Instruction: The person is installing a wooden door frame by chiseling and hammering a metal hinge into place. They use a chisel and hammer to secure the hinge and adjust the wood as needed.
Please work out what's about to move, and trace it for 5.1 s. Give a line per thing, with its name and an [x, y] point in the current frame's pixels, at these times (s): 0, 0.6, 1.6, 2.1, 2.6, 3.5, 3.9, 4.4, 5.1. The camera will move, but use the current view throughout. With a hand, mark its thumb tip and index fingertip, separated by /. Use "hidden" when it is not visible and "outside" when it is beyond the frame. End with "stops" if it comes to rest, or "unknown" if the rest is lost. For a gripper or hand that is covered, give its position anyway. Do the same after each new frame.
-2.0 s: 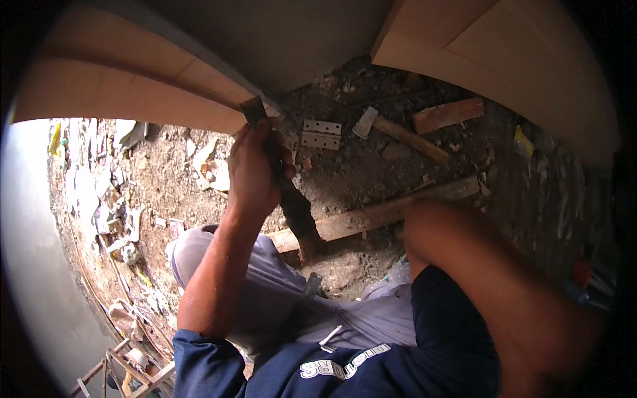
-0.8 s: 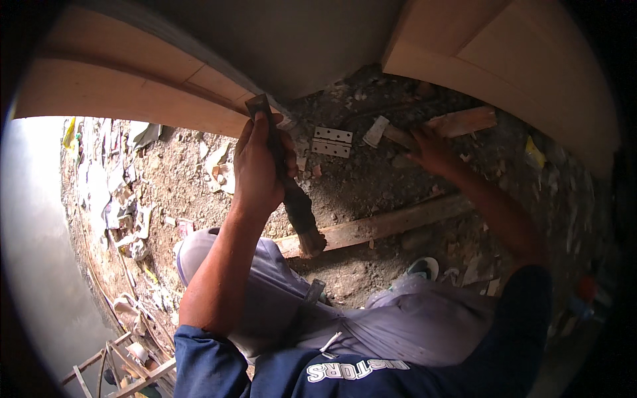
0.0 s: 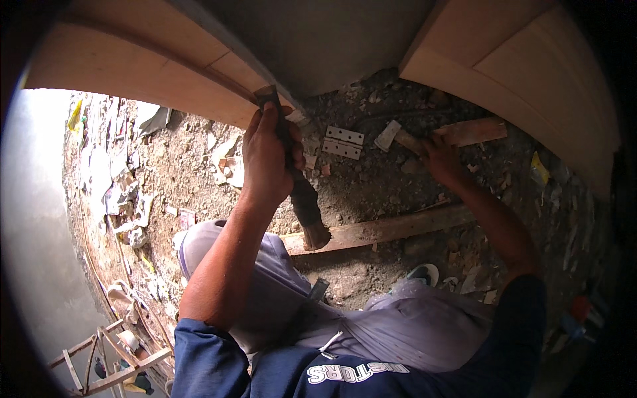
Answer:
hatchet-style hammer with wooden handle: [418, 146] [418, 146] [415, 145] [413, 192] [372, 235] [381, 254] [383, 238] [384, 243] [368, 249]
right hand: [423, 159]/[425, 141] [423, 157]/[424, 142] [419, 157]/[420, 139] [419, 199]/[415, 178] [375, 243]/[375, 227] [379, 262]/[377, 250] [389, 250]/[382, 231] [391, 253]/[385, 236] [373, 260]/[370, 244]

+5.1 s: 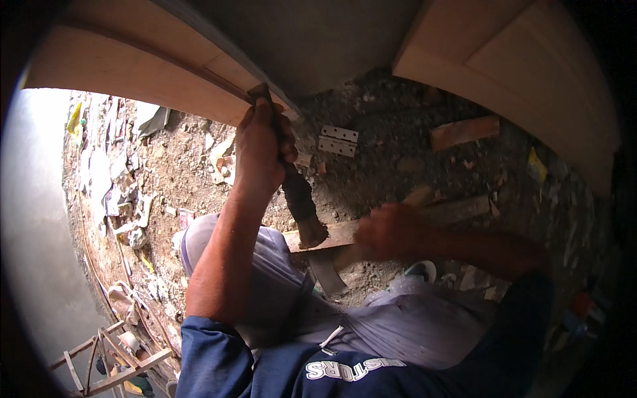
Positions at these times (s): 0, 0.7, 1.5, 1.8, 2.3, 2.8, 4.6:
hatchet-style hammer with wooden handle: [362, 245] [370, 228] [373, 230] [374, 229] [363, 230] [370, 245] [374, 233]
right hand: [368, 256]/[365, 240] [378, 245]/[375, 221] [381, 243]/[373, 220] [382, 243]/[374, 219] [369, 243]/[370, 230] [379, 252]/[373, 236] [383, 245]/[380, 223]

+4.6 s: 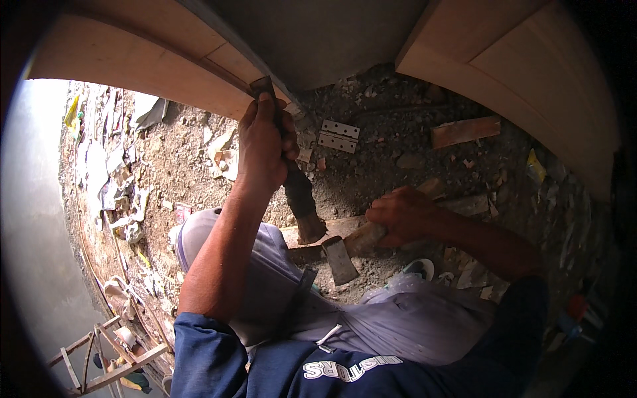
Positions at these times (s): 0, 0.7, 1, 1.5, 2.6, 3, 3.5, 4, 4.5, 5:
hatchet-style hammer with wooden handle: [374, 231] [356, 237] [356, 254] [353, 248] [355, 256] [362, 239] [364, 233] [365, 230] [367, 229] [366, 257]
right hand: [382, 243]/[380, 221] [367, 258]/[364, 236] [357, 257]/[358, 243] [358, 255]/[358, 238] [358, 255]/[358, 243] [370, 248]/[363, 229] [371, 245]/[367, 224] [371, 243]/[366, 220] [375, 240]/[368, 219] [368, 259]/[361, 242]

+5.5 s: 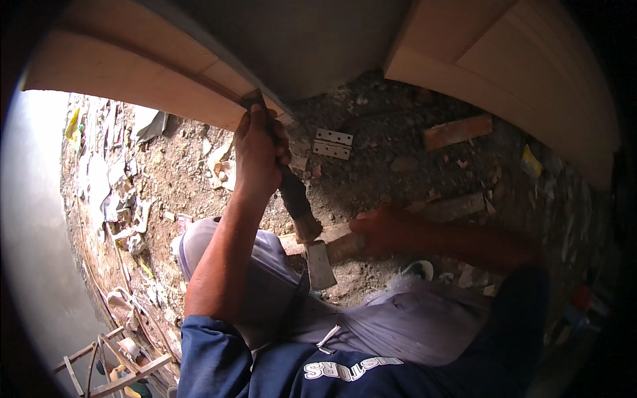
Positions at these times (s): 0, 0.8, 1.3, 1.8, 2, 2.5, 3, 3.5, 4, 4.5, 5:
chisel with black-wrapped wooden handle: [285, 172] [275, 179] [268, 167] [253, 166] [250, 167] [248, 173] [258, 181] [255, 181] stops
hatchet-style hammer with wooden handle: [356, 242] [359, 211] [331, 226] [309, 235] [301, 238] [303, 243] [344, 271] [345, 273] [337, 257] [343, 282] [330, 251]
left hand: [255, 106]/[270, 117] [249, 110]/[257, 105] [233, 105]/[251, 94] [228, 122]/[233, 104] [228, 124]/[234, 105] [225, 121]/[232, 101] [227, 117]/[241, 101] [223, 114]/[239, 100] [221, 109]/[241, 107] stops
right hand: [363, 255]/[361, 231] [344, 236]/[341, 203] [309, 259]/[300, 219] [286, 266]/[283, 223] [281, 271]/[281, 231] [277, 283]/[274, 234] [344, 289]/[323, 261] [344, 290]/[325, 263] [343, 277]/[331, 254] [347, 296]/[332, 275] [336, 271]/[329, 239]

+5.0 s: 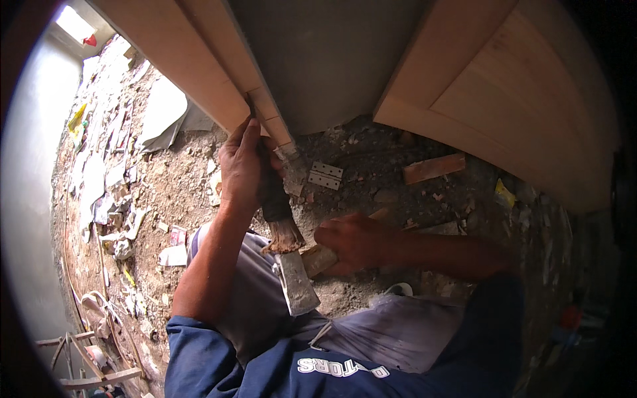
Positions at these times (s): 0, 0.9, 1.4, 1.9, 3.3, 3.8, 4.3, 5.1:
hatchet-style hammer with wooden handle: [324, 255] [342, 261] [343, 263] [336, 276] [330, 247] [334, 262] stops
left hand: [255, 122]/[267, 124] [270, 140]/[275, 134] [273, 146]/[278, 139] [270, 146]/[277, 142] [268, 144]/[275, 140] [273, 148]/[277, 140] [263, 144]/[271, 144] [269, 153]/[275, 140]
right hand: [328, 274]/[325, 243] [339, 277]/[337, 249] [341, 278]/[335, 250] [339, 289]/[325, 266] [330, 261]/[330, 237] [339, 277]/[332, 250] stops

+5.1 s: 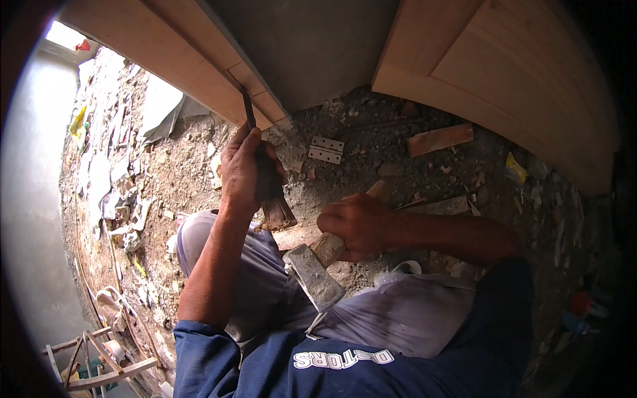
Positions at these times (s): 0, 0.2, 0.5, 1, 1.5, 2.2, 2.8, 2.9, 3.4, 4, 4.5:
hatchet-style hammer with wooden handle: [334, 243] [334, 242] [334, 257] [335, 252] [334, 255] [335, 251] [335, 251] [336, 251] [337, 251] [341, 252] [333, 229]
left hand: [255, 130]/[262, 117] [255, 130]/[261, 116] [255, 131]/[261, 118] [258, 131]/[264, 129] [255, 133]/[261, 124] [257, 132]/[265, 131] [256, 134]/[262, 121] stops
right hand: [338, 258]/[330, 229] [336, 258]/[331, 228] [336, 268]/[328, 243] [336, 264]/[327, 238] [337, 264]/[328, 243] [333, 268]/[327, 238] [337, 263]/[327, 238] [337, 262]/[327, 238] [336, 265]/[329, 241] [343, 251]/[332, 230] [335, 246]/[329, 217]

